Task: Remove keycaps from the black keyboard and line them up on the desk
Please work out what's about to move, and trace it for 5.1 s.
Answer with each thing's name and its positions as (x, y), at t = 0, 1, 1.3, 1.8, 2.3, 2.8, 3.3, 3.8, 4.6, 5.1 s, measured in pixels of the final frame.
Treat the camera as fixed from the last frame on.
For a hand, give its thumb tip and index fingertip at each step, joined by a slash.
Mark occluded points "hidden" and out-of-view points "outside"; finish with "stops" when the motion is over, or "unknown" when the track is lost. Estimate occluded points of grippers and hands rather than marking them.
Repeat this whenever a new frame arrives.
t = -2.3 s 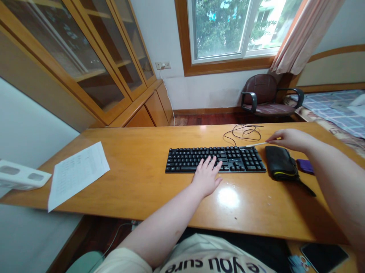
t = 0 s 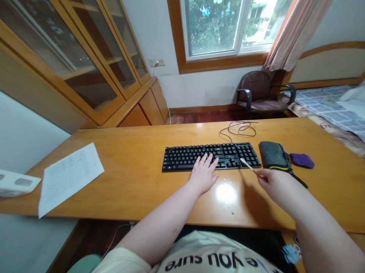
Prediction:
white toothbrush: (252, 168) (252, 175) (231, 153) (224, 151) (230, 169) (229, 156) (230, 169) (247, 163) (243, 153) (241, 152)
right hand: (258, 176)/(252, 174) (258, 182)/(253, 180) (238, 163)/(232, 158) (226, 156)/(223, 153) (232, 176)/(229, 174) (231, 164)/(228, 160) (231, 175)/(227, 174) (258, 170)/(253, 168) (250, 152)/(247, 154) (249, 150)/(247, 152)

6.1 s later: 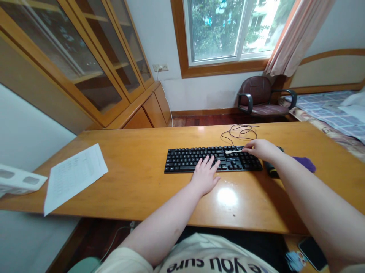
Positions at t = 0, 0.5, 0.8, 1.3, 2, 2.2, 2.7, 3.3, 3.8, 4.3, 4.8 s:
white toothbrush: (239, 151) (238, 151) (246, 150) (252, 162) (250, 182) (242, 178) (254, 173) (259, 172) (277, 171) (245, 177) (191, 175)
black pouch with yellow trim: (274, 168) (274, 168) (274, 168) (274, 168) (274, 168) (274, 168) (274, 168) (279, 158) (280, 159) stops
right hand: (243, 150)/(245, 151) (241, 150)/(244, 151) (249, 149)/(251, 150) (258, 165)/(254, 164) (257, 188)/(252, 181) (253, 180)/(249, 180) (263, 172)/(259, 172) (269, 172)/(266, 171) (285, 171)/(284, 172) (255, 183)/(250, 180) (198, 180)/(192, 178)

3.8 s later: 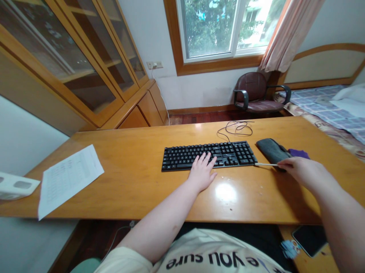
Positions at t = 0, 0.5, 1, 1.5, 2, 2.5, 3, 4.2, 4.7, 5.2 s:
white toothbrush: (272, 165) (241, 172) (188, 173) (188, 172) (206, 171) (231, 170) (220, 170) (241, 170) (198, 168) (157, 175)
left hand: (217, 174)/(216, 158) (193, 164)/(194, 154) (163, 173)/(163, 163) (167, 171)/(164, 158) (166, 170)/(163, 157) (166, 170)/(163, 157) (166, 171)/(163, 157) (166, 170)/(163, 157) (188, 180)/(188, 170) (159, 166)/(162, 169)
right hand: (279, 165)/(279, 166) (251, 177)/(246, 175) (195, 177)/(189, 175) (194, 176)/(188, 173) (214, 175)/(208, 172) (242, 172)/(237, 171) (230, 172)/(224, 171) (252, 173)/(246, 171) (214, 180)/(203, 172) (204, 184)/(198, 179)

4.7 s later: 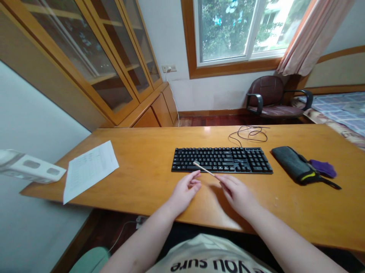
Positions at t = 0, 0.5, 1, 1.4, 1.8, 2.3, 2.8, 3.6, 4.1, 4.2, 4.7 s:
white toothbrush: (208, 171) (167, 174) (169, 156) (170, 157) (170, 158) (171, 158) (168, 161) (169, 167) (168, 166) (169, 165) (166, 181)
left hand: (198, 182)/(198, 172) (171, 166)/(173, 169) (171, 155)/(170, 155) (171, 156)/(173, 154) (171, 159)/(173, 157) (171, 158)/(174, 156) (169, 164)/(170, 160) (170, 170)/(172, 166) (168, 169)/(170, 165) (170, 169)/(171, 165) (167, 184)/(168, 180)
right hand: (225, 185)/(214, 175) (214, 188)/(208, 182) (212, 187)/(207, 187) (215, 180)/(210, 173) (214, 180)/(210, 172) (229, 171)/(231, 160) stops

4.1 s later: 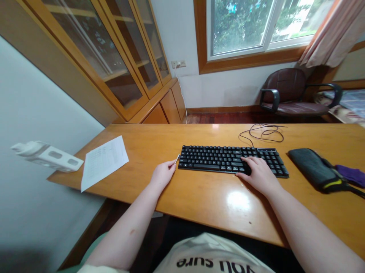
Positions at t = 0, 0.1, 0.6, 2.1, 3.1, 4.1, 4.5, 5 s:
white toothbrush: (175, 162) (175, 161) (173, 177) (196, 143) (219, 142) (220, 143) (235, 144) (237, 144)
left hand: (175, 166)/(176, 162) (176, 165)/(178, 161) (173, 181)/(175, 176) (205, 171)/(207, 160) stops
right hand: (238, 172)/(241, 158) (238, 172)/(241, 158) (237, 172)/(241, 158) (200, 142)/(196, 141) (224, 143)/(218, 142) (225, 144)/(219, 143) (241, 145)/(235, 144) (245, 145)/(238, 144)

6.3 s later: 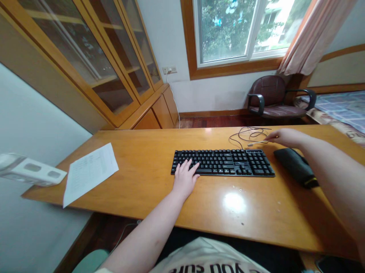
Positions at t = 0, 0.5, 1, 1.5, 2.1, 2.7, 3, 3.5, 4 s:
white toothbrush: (263, 142) (279, 162) (277, 167) (281, 182) (278, 165) (283, 185) (291, 182) (294, 191) (270, 181)
right hand: (269, 140)/(267, 140) (284, 167)/(281, 167) (281, 172)/(277, 171) (287, 190)/(283, 187) (282, 172)/(279, 169) (288, 195)/(286, 190) (297, 193)/(294, 190) (309, 204)/(301, 196) (282, 185)/(276, 183)

